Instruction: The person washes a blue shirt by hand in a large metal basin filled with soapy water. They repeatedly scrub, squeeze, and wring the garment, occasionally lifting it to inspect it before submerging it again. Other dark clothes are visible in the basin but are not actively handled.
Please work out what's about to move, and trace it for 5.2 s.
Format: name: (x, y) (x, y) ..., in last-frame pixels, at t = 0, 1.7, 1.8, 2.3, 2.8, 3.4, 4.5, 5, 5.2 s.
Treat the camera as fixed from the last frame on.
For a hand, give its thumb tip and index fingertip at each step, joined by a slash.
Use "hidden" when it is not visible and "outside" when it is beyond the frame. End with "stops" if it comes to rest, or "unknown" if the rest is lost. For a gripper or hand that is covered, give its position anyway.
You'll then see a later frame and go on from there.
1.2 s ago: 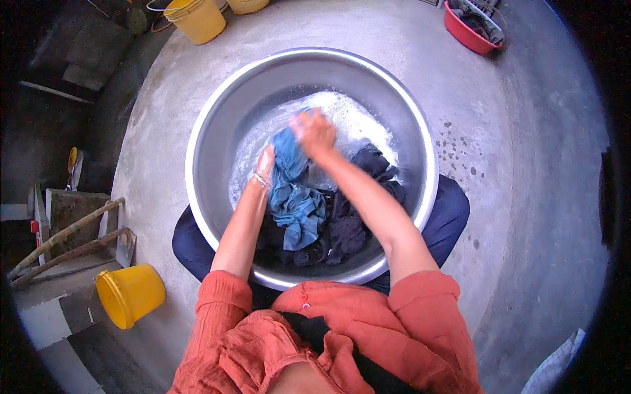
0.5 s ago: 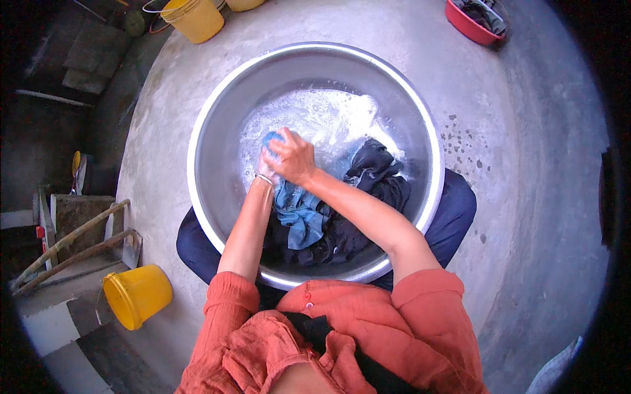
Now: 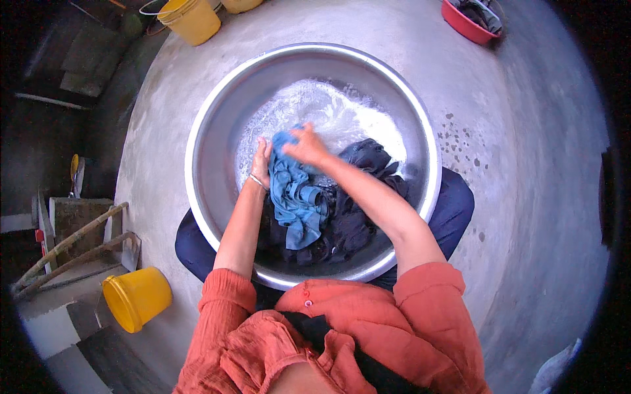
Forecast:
blue shirt: (295, 192) (293, 190) (292, 191) (293, 189) (290, 204) (296, 186) (289, 214) (290, 188) (291, 198)
left hand: (260, 138)/(285, 144) (290, 175)/(265, 156) (288, 176)/(266, 161) (279, 167)/(283, 152) (268, 134)/(279, 142) (290, 151)/(286, 150) (254, 138)/(277, 145) stops
right hand: (285, 152)/(288, 136) (306, 136)/(306, 119) (306, 131)/(306, 117) (320, 126)/(320, 120) (270, 153)/(274, 144) (322, 120)/(331, 106) (248, 181)/(253, 174) (319, 116)/(327, 108) (271, 152)/(276, 143)

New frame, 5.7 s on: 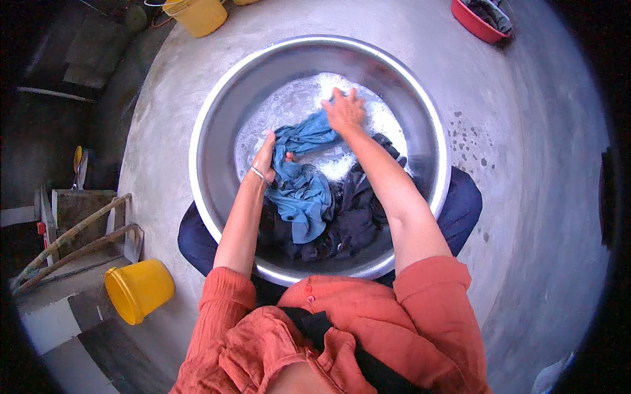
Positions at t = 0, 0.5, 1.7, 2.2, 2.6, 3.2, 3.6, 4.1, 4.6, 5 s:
blue shirt: (298, 180) (296, 210) (301, 173) (301, 206) (301, 179) (302, 187) (301, 189) (307, 133) (304, 137) (296, 129)
left hand: (273, 128)/(292, 139) (270, 138)/(289, 139) (267, 131)/(291, 135) (271, 138)/(286, 141) (269, 130)/(297, 132) (287, 127)/(301, 141) (291, 149)/(289, 132) (253, 132)/(264, 132) (278, 142)/(272, 145) (282, 123)/(269, 122)
right hand: (321, 103)/(331, 92) (251, 168)/(257, 163) (321, 109)/(333, 93) (265, 151)/(273, 148) (316, 117)/(323, 106) (299, 116)/(307, 108) (310, 158)/(312, 148) (361, 93)/(356, 90) (333, 130)/(335, 115) (314, 129)/(323, 111)

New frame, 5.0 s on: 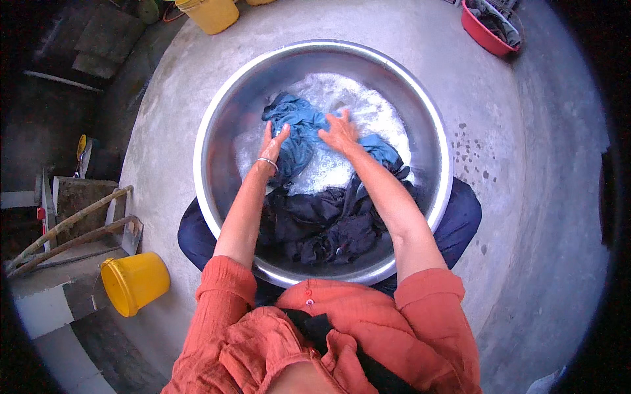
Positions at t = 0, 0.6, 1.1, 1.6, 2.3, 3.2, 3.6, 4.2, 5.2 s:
blue shirt: (299, 133) (304, 158) (303, 138) (308, 143) (307, 158) (319, 152) (303, 158) (291, 160) (315, 175)
left hand: (285, 127)/(272, 125) (286, 130)/(306, 138) (265, 136)/(242, 117) (268, 140)/(255, 132) (286, 134)/(305, 135) (284, 133)/(307, 136) (267, 136)/(292, 144) (280, 150)/(269, 152) (290, 167)/(288, 154)
right hand: (316, 135)/(326, 117) (306, 117)/(315, 120) (344, 136)/(351, 110) (331, 112)/(343, 106) (302, 112)/(311, 111) (326, 108)/(338, 105) (266, 183)/(269, 171) (300, 148)/(310, 150) (339, 109)/(346, 99)

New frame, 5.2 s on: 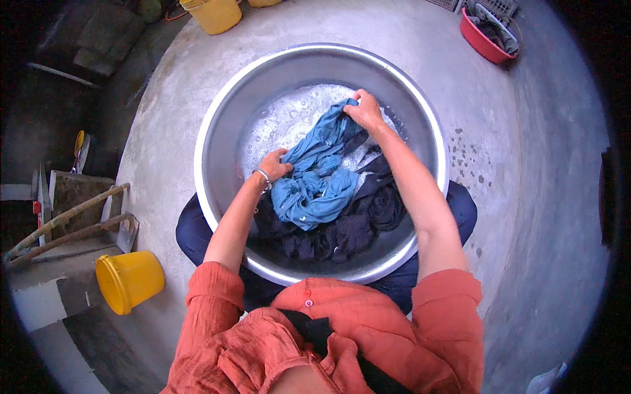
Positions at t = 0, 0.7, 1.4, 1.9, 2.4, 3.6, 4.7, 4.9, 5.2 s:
blue shirt: (315, 175) (311, 185) (319, 169) (318, 175) (310, 202) (323, 175) (324, 168) (311, 198) (322, 174)
left hand: (291, 167)/(288, 154) (281, 133)/(295, 134) (281, 133)/(298, 136) (293, 138)/(307, 140) (270, 136)/(287, 141) (300, 136)/(316, 140) (286, 133)/(309, 138) (273, 141)/(292, 143) (300, 134)/(317, 138)
right hand: (341, 111)/(348, 101) (296, 150)/(302, 139) (322, 137)/(332, 121) (310, 124)/(319, 120) (274, 173)/(278, 164) (327, 115)/(338, 111) (324, 128)/(333, 115) (279, 168)/(285, 155) (304, 116)/(314, 112)

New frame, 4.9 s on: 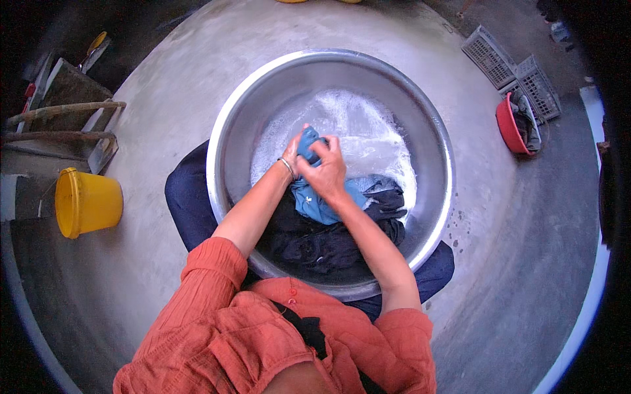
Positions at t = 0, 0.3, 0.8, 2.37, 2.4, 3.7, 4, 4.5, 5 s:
blue shirt: (315, 199) (334, 181) (331, 176) (334, 180) (335, 180) (334, 177) (318, 203) (332, 177) (331, 200)
left hand: (302, 128)/(319, 139) (331, 135)/(344, 145) (296, 157)/(295, 141) (316, 161)/(284, 159) (320, 163)/(290, 161) (311, 125)/(324, 132) (311, 124)/(326, 137) (308, 126)/(324, 136) (314, 131)/(328, 144)
right hand: (301, 158)/(312, 149) (345, 121)/(355, 121) (380, 130)/(384, 133) (380, 134)/(393, 126) (374, 137)/(387, 127) (372, 131)/(387, 127) (300, 157)/(309, 151) (369, 130)/(386, 126) (295, 156)/(301, 157)

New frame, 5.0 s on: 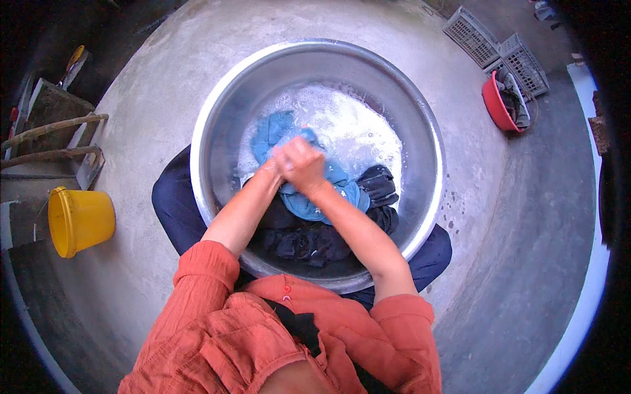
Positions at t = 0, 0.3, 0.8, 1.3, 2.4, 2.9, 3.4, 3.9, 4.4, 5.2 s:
blue shirt: (320, 192) (318, 168) (324, 180) (321, 170) (328, 176) (324, 168) (315, 182) (313, 175) (321, 171) (326, 174)
left hand: (299, 124)/(313, 136) (295, 117)/(314, 128) (300, 123)/(315, 135) (297, 115)/(318, 124) (300, 125)/(311, 131) (295, 115)/(315, 125) (304, 126)/(319, 134) (291, 115)/(314, 126) (306, 123)/(322, 132) (323, 127)/(325, 137)
right hand: (281, 151)/(287, 152) (352, 118)/(368, 109) (276, 154)/(286, 153) (333, 128)/(344, 122) (278, 159)/(286, 156) (346, 126)/(364, 117) (311, 124)/(319, 129) (308, 138)/(317, 130) (348, 119)/(358, 116) (345, 122)/(348, 122)

